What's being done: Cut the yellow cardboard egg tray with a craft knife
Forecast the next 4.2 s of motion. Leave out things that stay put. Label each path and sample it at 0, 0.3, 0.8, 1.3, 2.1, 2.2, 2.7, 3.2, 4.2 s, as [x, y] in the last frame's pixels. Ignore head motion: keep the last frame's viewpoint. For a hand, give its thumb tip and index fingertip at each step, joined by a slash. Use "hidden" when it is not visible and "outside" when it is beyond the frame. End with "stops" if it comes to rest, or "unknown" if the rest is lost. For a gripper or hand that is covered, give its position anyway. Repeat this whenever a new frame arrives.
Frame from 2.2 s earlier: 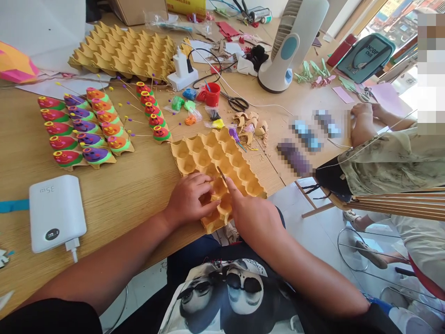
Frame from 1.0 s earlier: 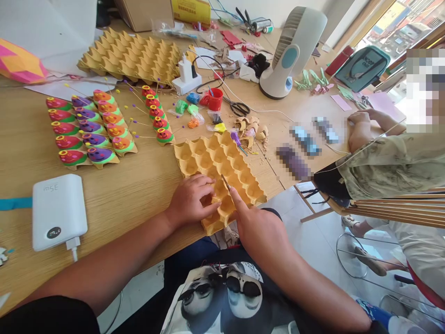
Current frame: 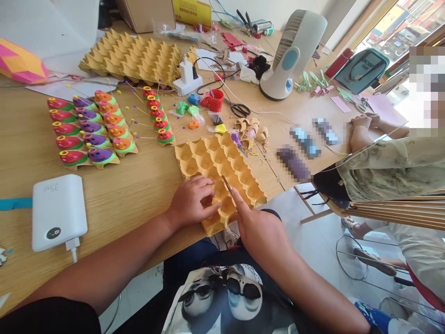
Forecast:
black craft knife: [228, 186] [226, 183] [228, 186] [229, 188] [234, 197] [234, 193] [232, 190] [233, 191] [226, 183]
right hand: [240, 215]/[234, 189] [239, 212]/[231, 185] [239, 214]/[233, 188] [240, 215]/[234, 190] [246, 222]/[239, 196] [246, 218]/[240, 192] [244, 216]/[238, 192] [241, 210]/[236, 190] [237, 206]/[230, 185]

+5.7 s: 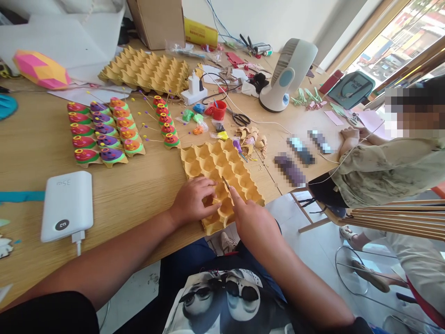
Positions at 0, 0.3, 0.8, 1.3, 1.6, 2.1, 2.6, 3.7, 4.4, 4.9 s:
right hand: [238, 209]/[232, 187] [234, 203]/[229, 183] [235, 204]/[229, 183] [238, 208]/[230, 185] [234, 204]/[228, 181] [235, 205]/[229, 182] [237, 209]/[230, 184] [239, 211]/[231, 186] [238, 212]/[232, 189] [243, 218]/[233, 191]

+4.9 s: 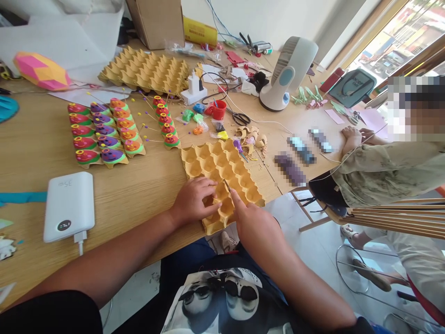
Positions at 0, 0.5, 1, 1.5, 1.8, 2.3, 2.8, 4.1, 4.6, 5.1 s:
right hand: [243, 218]/[233, 191] [240, 213]/[232, 189] [235, 205]/[229, 184] [236, 208]/[231, 186] [237, 208]/[231, 186] [244, 217]/[236, 194] [241, 213]/[235, 191] [240, 212]/[234, 190] [240, 214]/[232, 190] [237, 208]/[234, 185]

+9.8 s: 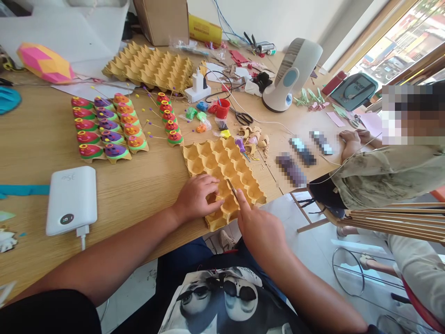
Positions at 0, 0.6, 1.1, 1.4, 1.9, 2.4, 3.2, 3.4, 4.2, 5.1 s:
black craft knife: [234, 190] [233, 189] [232, 188] [231, 186] [232, 186] [232, 183] [247, 214] [248, 217] [247, 220] [241, 204]
right hand: [244, 213]/[240, 191] [243, 210]/[238, 188] [242, 209]/[237, 187] [241, 208]/[235, 186] [244, 207]/[236, 186] [246, 201]/[237, 182] [256, 237]/[250, 213] [256, 242]/[251, 218] [255, 243]/[249, 222] [250, 224]/[244, 202]

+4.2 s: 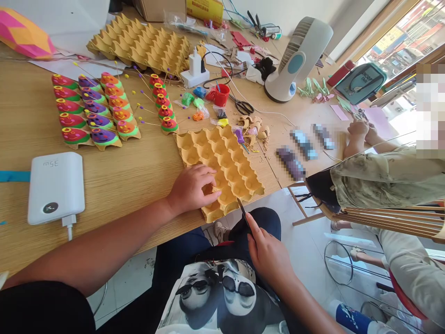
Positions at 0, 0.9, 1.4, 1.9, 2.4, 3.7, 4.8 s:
black craft knife: [244, 212] [239, 196] [239, 196] [243, 208] [254, 220] [232, 181] [227, 173]
right hand: [251, 236]/[246, 214] [247, 217]/[241, 194] [247, 218]/[241, 195] [254, 234]/[246, 210] [267, 243]/[256, 217] [239, 200]/[234, 179] [235, 193]/[230, 170]

